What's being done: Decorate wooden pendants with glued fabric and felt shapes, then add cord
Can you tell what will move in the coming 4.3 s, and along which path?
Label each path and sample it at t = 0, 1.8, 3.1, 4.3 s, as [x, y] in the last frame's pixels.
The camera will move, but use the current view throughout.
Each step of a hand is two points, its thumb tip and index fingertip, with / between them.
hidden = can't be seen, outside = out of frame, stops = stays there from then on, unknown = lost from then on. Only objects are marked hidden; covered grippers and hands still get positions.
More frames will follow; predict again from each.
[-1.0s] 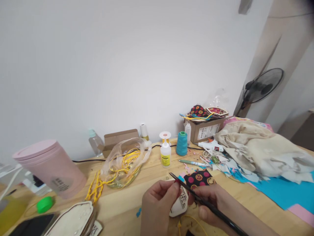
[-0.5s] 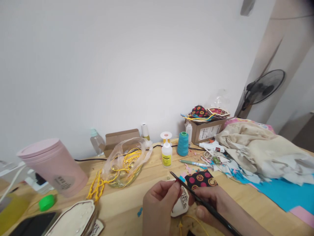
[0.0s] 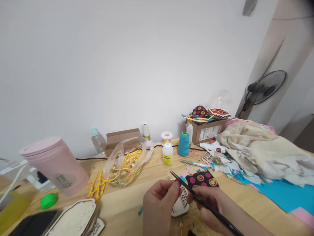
large black scissors: [202, 201] hidden hidden [234, 190]
left hand: [180, 181]/[179, 186] [185, 190]/[184, 191] [185, 193]/[182, 195] [175, 186]/[177, 191]

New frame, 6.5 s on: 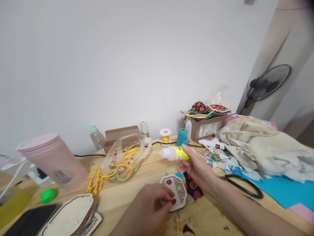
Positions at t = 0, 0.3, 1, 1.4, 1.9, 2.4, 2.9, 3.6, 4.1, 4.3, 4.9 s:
glue bottle with yellow label: [176, 153] [194, 138] [178, 160] [176, 166] [174, 169] [174, 167] [175, 167] [174, 167] [174, 169] [174, 168] [174, 166]
left hand: [170, 202]/[177, 208] [184, 218]/[191, 221] [186, 215]/[187, 208] [186, 219]/[189, 217] [186, 221]/[191, 217] [188, 224]/[192, 217] [189, 223]/[192, 219] [190, 222]/[192, 219] [188, 224]/[193, 220] [188, 223]/[192, 220] [188, 227]/[192, 218]
right hand: [181, 147]/[181, 149] [199, 135]/[198, 132] [171, 169]/[174, 161] [168, 174]/[171, 165] [166, 177]/[171, 169] [167, 175]/[171, 167] [166, 174]/[173, 166] [166, 175]/[171, 166] stops

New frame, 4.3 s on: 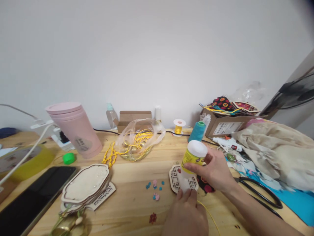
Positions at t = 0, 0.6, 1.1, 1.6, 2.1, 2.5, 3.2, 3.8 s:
red fabric circle: hidden hidden hidden [180, 173] [184, 178] stops
glue bottle with yellow label: [194, 157] [193, 154] [191, 149] [187, 138] [187, 143] stops
left hand: [198, 210]/[200, 208] [197, 214]/[200, 207] [195, 210]/[200, 211] [184, 173]/[180, 180] [187, 180]/[188, 185] [183, 177]/[183, 180] [173, 182]/[181, 178] [172, 190]/[186, 178]
right hand: [182, 163]/[187, 154] [183, 162]/[187, 154] [194, 147]/[186, 142] [178, 151]/[177, 149] [187, 173]/[184, 178] stops

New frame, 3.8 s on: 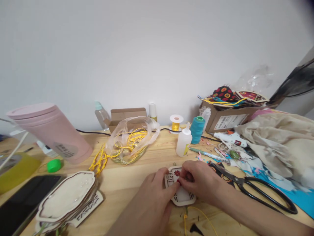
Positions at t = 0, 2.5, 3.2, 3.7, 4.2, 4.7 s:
right hand: [184, 178]/[183, 182] [192, 197]/[180, 186] [193, 190]/[179, 179] [193, 199]/[182, 189] [194, 199]/[184, 189] [196, 190]/[185, 183]

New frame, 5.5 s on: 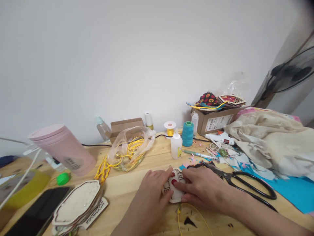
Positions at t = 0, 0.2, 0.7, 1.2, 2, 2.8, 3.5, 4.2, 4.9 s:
glue bottle with yellow label: [176, 146] [176, 146] [176, 146] [176, 146] [176, 146] [176, 146] [176, 148] [191, 151] [199, 145]
small red fabric flower: hidden hidden [145, 235] [145, 234] [170, 194] [176, 179] [153, 164] [156, 168] [162, 171]
left hand: [169, 190]/[174, 171] [168, 188]/[172, 169] [137, 156]/[137, 171] outside [172, 198]/[167, 196] [179, 178]/[185, 178] [155, 161]/[155, 161] [156, 166]/[158, 167] [163, 169]/[164, 173]
right hand: [183, 199]/[175, 188] [188, 179]/[179, 171] [204, 155]/[216, 173] [201, 160]/[218, 174] [175, 195]/[172, 183] [193, 189]/[180, 183] [174, 149]/[177, 135] [191, 157]/[188, 143] [206, 129]/[195, 134]

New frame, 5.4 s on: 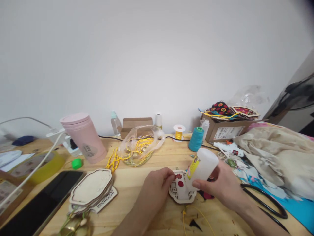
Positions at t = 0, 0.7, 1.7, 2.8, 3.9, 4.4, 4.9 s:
glue bottle with yellow label: [201, 168] [194, 174] [199, 171] [197, 173] stops
right hand: [191, 179]/[193, 159] [183, 185]/[190, 175] [187, 180]/[193, 172] [185, 181]/[191, 172] [186, 182]/[192, 171] stops

